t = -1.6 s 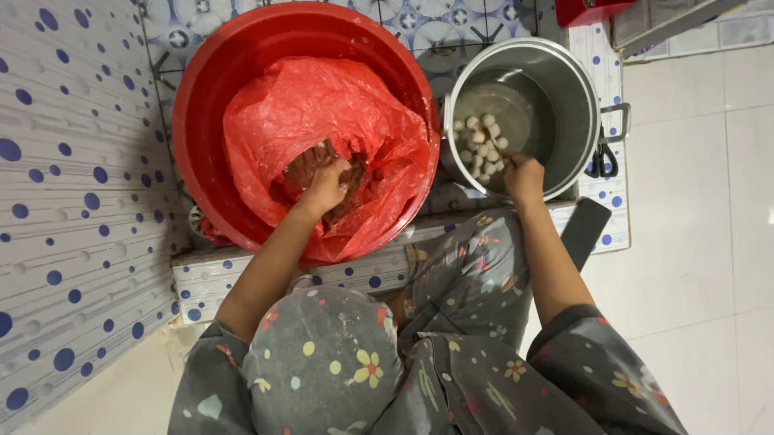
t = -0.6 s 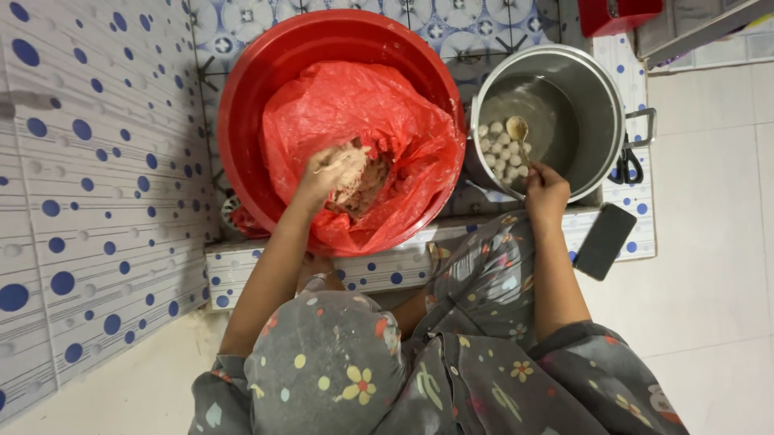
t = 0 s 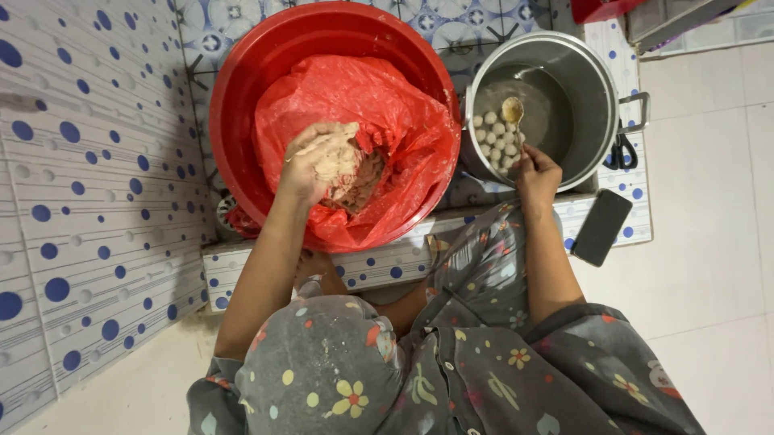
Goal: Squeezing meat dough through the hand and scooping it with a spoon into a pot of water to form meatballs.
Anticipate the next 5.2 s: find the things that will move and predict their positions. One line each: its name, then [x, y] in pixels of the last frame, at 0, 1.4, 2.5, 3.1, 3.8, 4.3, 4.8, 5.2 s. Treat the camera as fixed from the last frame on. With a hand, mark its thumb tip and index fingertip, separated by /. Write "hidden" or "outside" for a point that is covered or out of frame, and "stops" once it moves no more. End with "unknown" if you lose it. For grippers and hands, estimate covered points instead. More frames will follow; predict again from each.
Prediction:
gold spoon: [516, 128] [515, 126] [516, 123] [411, 131] [396, 179] [509, 140] [508, 155] [535, 120]
meat dough: [340, 163] [347, 172] [354, 167] [361, 156] [334, 161] [339, 166] [337, 163] [350, 172]
meatball: hidden hidden [346, 146] [359, 141] [374, 163] [495, 123] hidden hidden
left hand: [332, 139]/[333, 128] [361, 146]/[354, 142] [383, 148]/[368, 155] [386, 155]/[376, 144] [377, 169]/[377, 162] [377, 181]/[373, 174] [345, 191]/[345, 182] [361, 176]/[356, 172]
right hand: [524, 155]/[521, 145] [524, 152]/[521, 143] [526, 150]/[523, 141] [447, 172]/[433, 155] [424, 197]/[414, 189] [523, 160]/[518, 152] [523, 161]/[519, 157] [542, 150]/[540, 142]

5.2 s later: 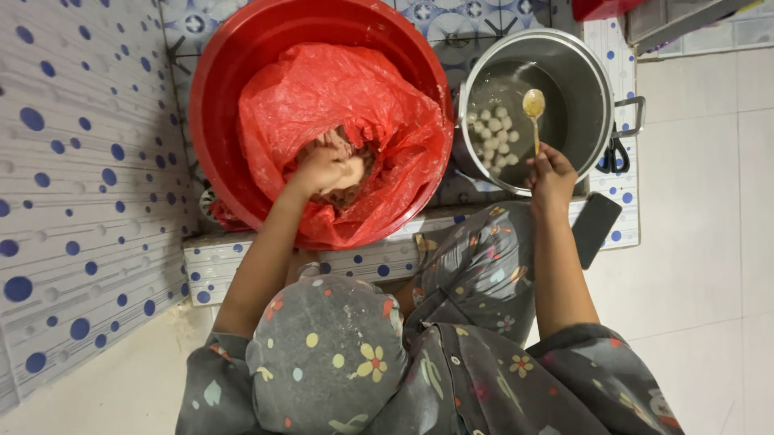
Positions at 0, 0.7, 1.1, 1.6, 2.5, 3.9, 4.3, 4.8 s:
gold spoon: [535, 121] [534, 126] [534, 124] [535, 123] [534, 122] [366, 163] [403, 174] [514, 135]
meat dough: [342, 167] [339, 168] [344, 163] [346, 165] [343, 165] [343, 172] [323, 150] [338, 154]
meatball: hidden hidden hidden hidden hidden [348, 148] [381, 153] hidden
left hand: [353, 172]/[349, 167] [350, 145]/[337, 141] [330, 121]/[354, 152] [373, 158]/[355, 160] [363, 148]/[359, 143] [377, 158]/[368, 147] [361, 163]/[354, 161] [362, 160]/[352, 162]
right hand: [541, 152]/[539, 143] [534, 158]/[534, 148] [536, 157]/[535, 147] [536, 157]/[536, 146] [536, 156]/[536, 146] [398, 200]/[382, 187] [434, 200]/[425, 189] [523, 149]/[521, 144]

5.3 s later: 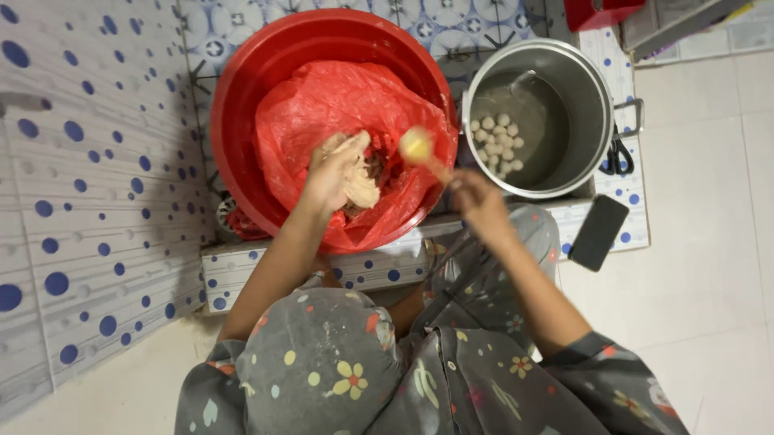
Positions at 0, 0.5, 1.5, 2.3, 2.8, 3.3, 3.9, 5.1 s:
gold spoon: [431, 161] [396, 197] [517, 136] [516, 135] [637, 132] [640, 120] [471, 126] [390, 149]
left hand: [368, 135]/[351, 147] [395, 175]/[384, 164] [383, 163]/[372, 153] [368, 164]/[359, 174] [369, 172]/[363, 161] [376, 169]/[366, 160] [379, 167]/[362, 154] [377, 161]/[369, 163]
right hand: [455, 189]/[448, 177] [413, 210]/[407, 206] [520, 166]/[518, 157] [520, 165]/[519, 157] [612, 165]/[606, 162] [607, 158]/[613, 144] [478, 167]/[475, 156] [426, 183]/[410, 168]

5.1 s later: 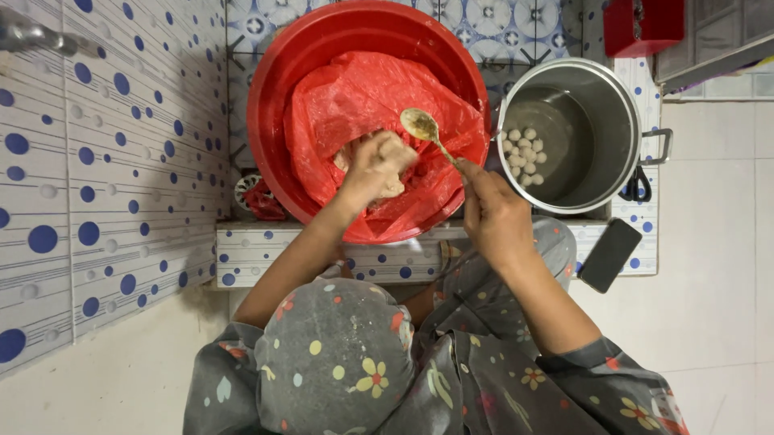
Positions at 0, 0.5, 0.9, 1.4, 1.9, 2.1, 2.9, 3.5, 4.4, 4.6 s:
gold spoon: [435, 140] [423, 145] [410, 162] [498, 154] [553, 122] [478, 143] [425, 202] [446, 191] stops
meat dough: [391, 166] [390, 163] [384, 167] [365, 151] [384, 166] [387, 173] [377, 156] [383, 141] [383, 156] [386, 160]
meatball: hidden [389, 151] [389, 149] [484, 132] hidden hidden hidden hidden hidden hidden
left hand: [413, 153]/[405, 154] [417, 162]/[404, 153] [401, 158]/[398, 148] [392, 162]/[387, 161] [407, 158]/[386, 161] [408, 145]/[385, 148] [399, 146]/[383, 139] [411, 132]/[400, 126] [410, 151]/[399, 156] [401, 138]/[399, 153]
right hand: [466, 179]/[453, 162] [463, 188]/[448, 171] [434, 200]/[426, 184] [516, 182]/[508, 184] [559, 155]/[556, 145] [500, 174]/[493, 170] [452, 222]/[442, 214] [466, 218]/[458, 206] [470, 210]/[463, 201] [471, 212]/[465, 202]

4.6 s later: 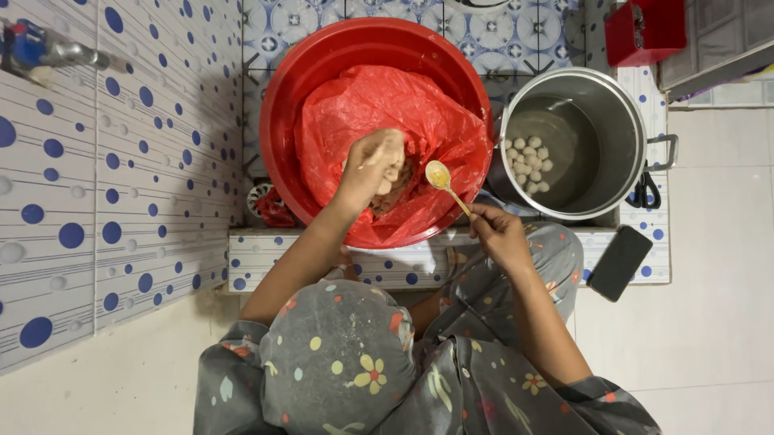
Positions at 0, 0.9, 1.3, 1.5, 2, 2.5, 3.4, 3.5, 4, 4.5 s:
gold spoon: [450, 191] [447, 189] [452, 183] [459, 172] [445, 149] [421, 159] [550, 182] [559, 156] [412, 216] [441, 218]
left hand: [401, 142]/[399, 156] [411, 163]/[404, 159] [407, 150]/[407, 153] [417, 165]/[408, 159] [418, 159]/[410, 153] [418, 161]/[407, 163] [406, 177]/[399, 181] [408, 177]/[398, 182] [396, 136]/[391, 152] [405, 154]/[401, 150]
right hand: [473, 215]/[467, 206] [470, 213]/[464, 204] [475, 210]/[469, 201] [484, 202]/[476, 190] [471, 189]/[461, 170] [456, 199]/[441, 180] [559, 184]/[554, 179] [568, 177]/[562, 168] [447, 236]/[434, 228] [476, 232]/[465, 225]

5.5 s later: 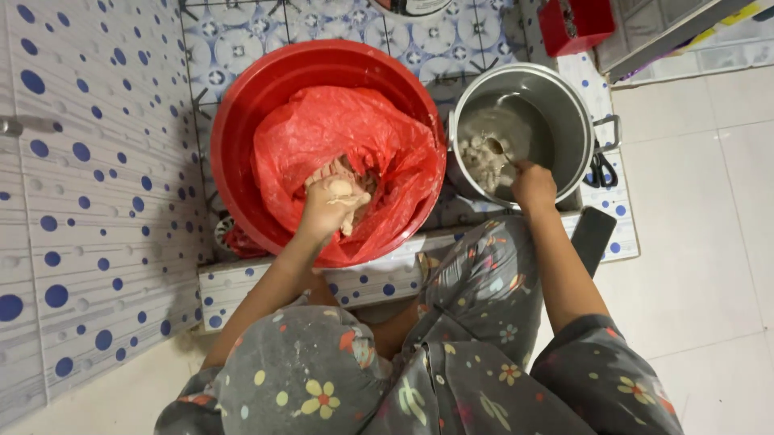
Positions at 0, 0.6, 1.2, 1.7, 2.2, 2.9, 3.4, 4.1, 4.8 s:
gold spoon: [503, 155] [507, 158] [508, 155] [512, 148] [466, 132] [360, 179] [430, 177] [408, 193] [389, 213]
meat dough: [343, 193] [339, 189] [330, 194] [328, 193] [333, 186] [339, 195] [334, 178] [344, 192] [334, 190]
meatball: hidden hidden hidden hidden hidden [339, 178] [411, 158] hidden hidden
left hand: [366, 195]/[358, 193] [360, 182]/[353, 163] [360, 193]/[354, 180] [352, 182]/[347, 180] [350, 172]/[346, 176] [365, 177]/[358, 182] [360, 199]/[359, 192] [365, 174]/[346, 181] [329, 161]/[340, 170]
right hand: [519, 171]/[513, 166] [518, 178]/[515, 168] [520, 176]/[517, 168] [522, 174]/[519, 165] [484, 166]/[480, 153] [399, 216]/[381, 201] [450, 202]/[446, 205] [441, 216]/[433, 213] [420, 232]/[411, 227]

